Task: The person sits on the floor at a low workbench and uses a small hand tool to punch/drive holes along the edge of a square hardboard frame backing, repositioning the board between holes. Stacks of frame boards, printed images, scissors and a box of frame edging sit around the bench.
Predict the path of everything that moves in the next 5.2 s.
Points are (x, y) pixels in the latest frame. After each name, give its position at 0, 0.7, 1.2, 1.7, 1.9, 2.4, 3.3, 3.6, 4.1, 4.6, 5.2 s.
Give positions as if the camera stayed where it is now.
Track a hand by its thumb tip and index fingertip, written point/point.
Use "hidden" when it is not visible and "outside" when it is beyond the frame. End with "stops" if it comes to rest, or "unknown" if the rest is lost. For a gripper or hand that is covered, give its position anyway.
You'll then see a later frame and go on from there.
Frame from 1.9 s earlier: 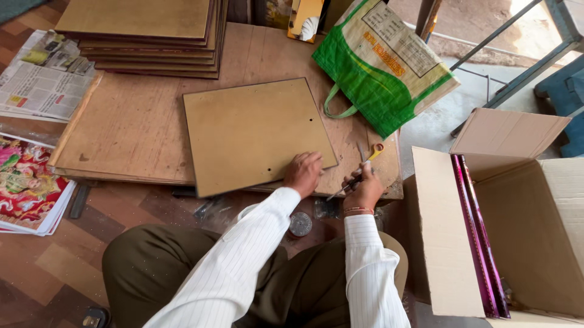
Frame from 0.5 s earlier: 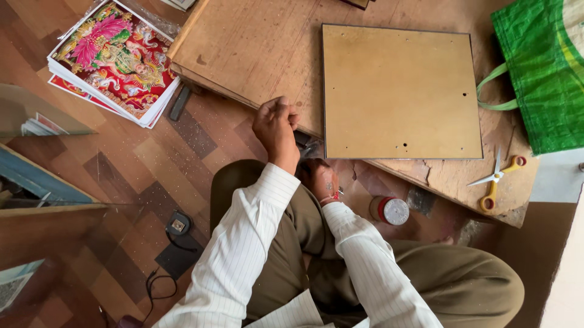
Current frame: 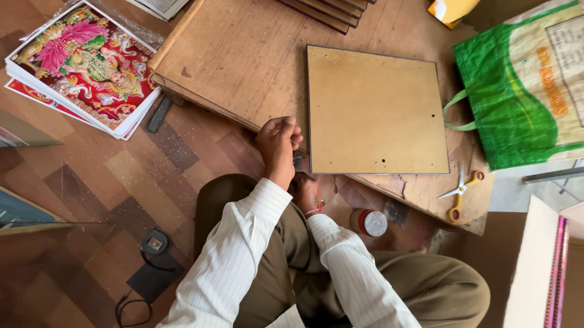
small black-handled screwdriver: hidden (350, 194) (365, 172) (358, 169) (357, 169) (372, 218) (386, 178) (378, 174) (376, 170) (381, 171) (382, 172)
left hand: (291, 120)/(292, 123) (324, 160)/(319, 157) (335, 167)/(331, 165) (324, 170)/(326, 165) (329, 168)/(329, 164) (344, 167)/(332, 160) (342, 167)/(336, 162) stops
right hand: (282, 178)/(285, 171) (337, 190)/(336, 183) (355, 173)/(354, 166) (348, 171)/(348, 165) (349, 172)/(348, 164) (377, 199)/(370, 186) (388, 181)/(407, 162) (382, 178)/(402, 156) (381, 175)/(399, 153) (386, 177)/(406, 156) (385, 177)/(407, 156)

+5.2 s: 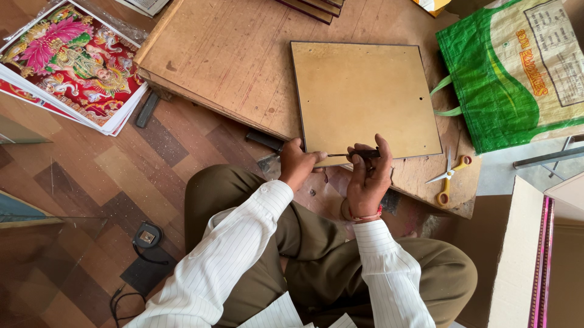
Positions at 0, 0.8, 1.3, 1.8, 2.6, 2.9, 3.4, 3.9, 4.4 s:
small black-handled screwdriver: (356, 154) (369, 158) (348, 197) (344, 195) (345, 195) (346, 193) (351, 190) (374, 174) (354, 149)
left hand: (324, 152)/(317, 147) (315, 144)/(308, 142) (322, 156)/(326, 153) (320, 150)/(321, 152) (323, 150)/(323, 151) (330, 156)/(325, 156) (328, 152)/(325, 150) (327, 151)/(326, 150) (328, 147)/(328, 148)
right hand: (359, 159)/(377, 137) (370, 163)/(392, 141) (355, 193)/(353, 179) (349, 190)/(347, 178) (351, 189)/(348, 177) (350, 189)/(348, 178) (353, 187)/(355, 177) (370, 174)/(398, 155) (361, 152)/(373, 129)

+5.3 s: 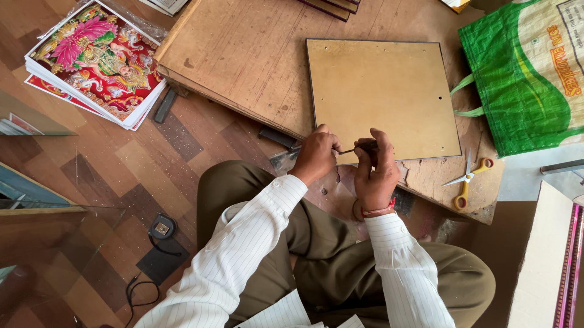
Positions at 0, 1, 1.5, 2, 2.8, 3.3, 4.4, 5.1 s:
small black-handled screwdriver: (359, 148) (357, 144) (361, 145) (362, 147) (359, 147) (370, 159) (363, 152) (361, 153)
right hand: (363, 149)/(374, 131) (354, 142)/(369, 118) (357, 145)/(377, 128) (361, 149)/(382, 132) (355, 146)/(376, 125) (369, 158)/(392, 141) (367, 154)/(385, 130) (361, 154)/(377, 135)

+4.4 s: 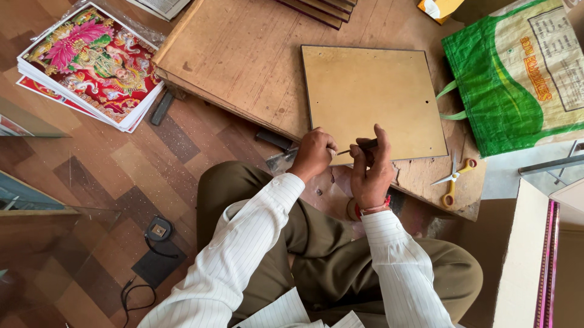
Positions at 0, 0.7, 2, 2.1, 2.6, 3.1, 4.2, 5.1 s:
right hand: (361, 150)/(379, 127) (356, 150)/(371, 132) (356, 147)/(363, 119) (355, 147)/(362, 119) (350, 143)/(369, 122) (351, 140)/(364, 132) (352, 140)/(354, 115) (348, 142)/(364, 113)

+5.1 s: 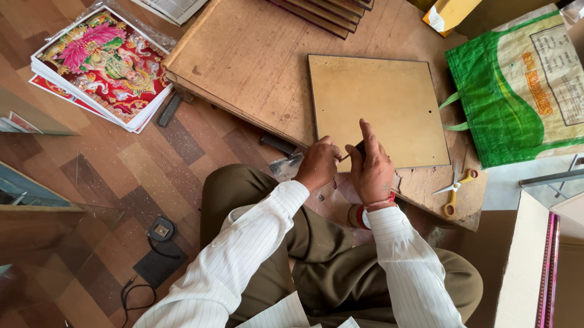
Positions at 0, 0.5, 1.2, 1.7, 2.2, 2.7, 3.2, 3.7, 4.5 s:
left hand: (333, 158)/(339, 160) (334, 157)/(339, 159) (347, 157)/(349, 152) (347, 156)/(350, 149) (350, 157)/(349, 151) (351, 160)/(353, 156) (351, 161)/(356, 158) (351, 160)/(356, 157) (359, 162)/(359, 159)
right hand: (350, 147)/(366, 120) (349, 145)/(361, 120) (352, 147)/(352, 120) (350, 144)/(350, 121) (350, 144)/(349, 120) (351, 145)/(362, 143) (363, 151)/(367, 144) (361, 152)/(364, 130) (361, 149)/(359, 134)

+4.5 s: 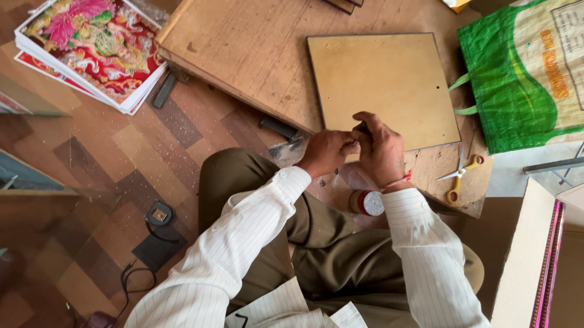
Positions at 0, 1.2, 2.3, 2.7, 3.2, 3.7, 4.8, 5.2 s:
small black-handled screwdriver: (360, 129) (390, 168) (437, 157) (431, 152) (428, 157) (438, 158) (425, 151) (432, 154)
left hand: (357, 144)/(358, 141) (318, 75)/(308, 44) (404, 170)/(407, 163) (412, 164)/(412, 160) (411, 167)/(411, 161) (411, 167)/(411, 162) (407, 165)/(406, 162) (413, 168)/(409, 165)
right hand: (359, 130)/(357, 115) (371, 164)/(384, 155) (429, 156)/(446, 138) (427, 154)/(434, 135) (426, 159)/(431, 146) (429, 156)/(445, 138) (421, 152)/(423, 132) (425, 151)/(433, 148)

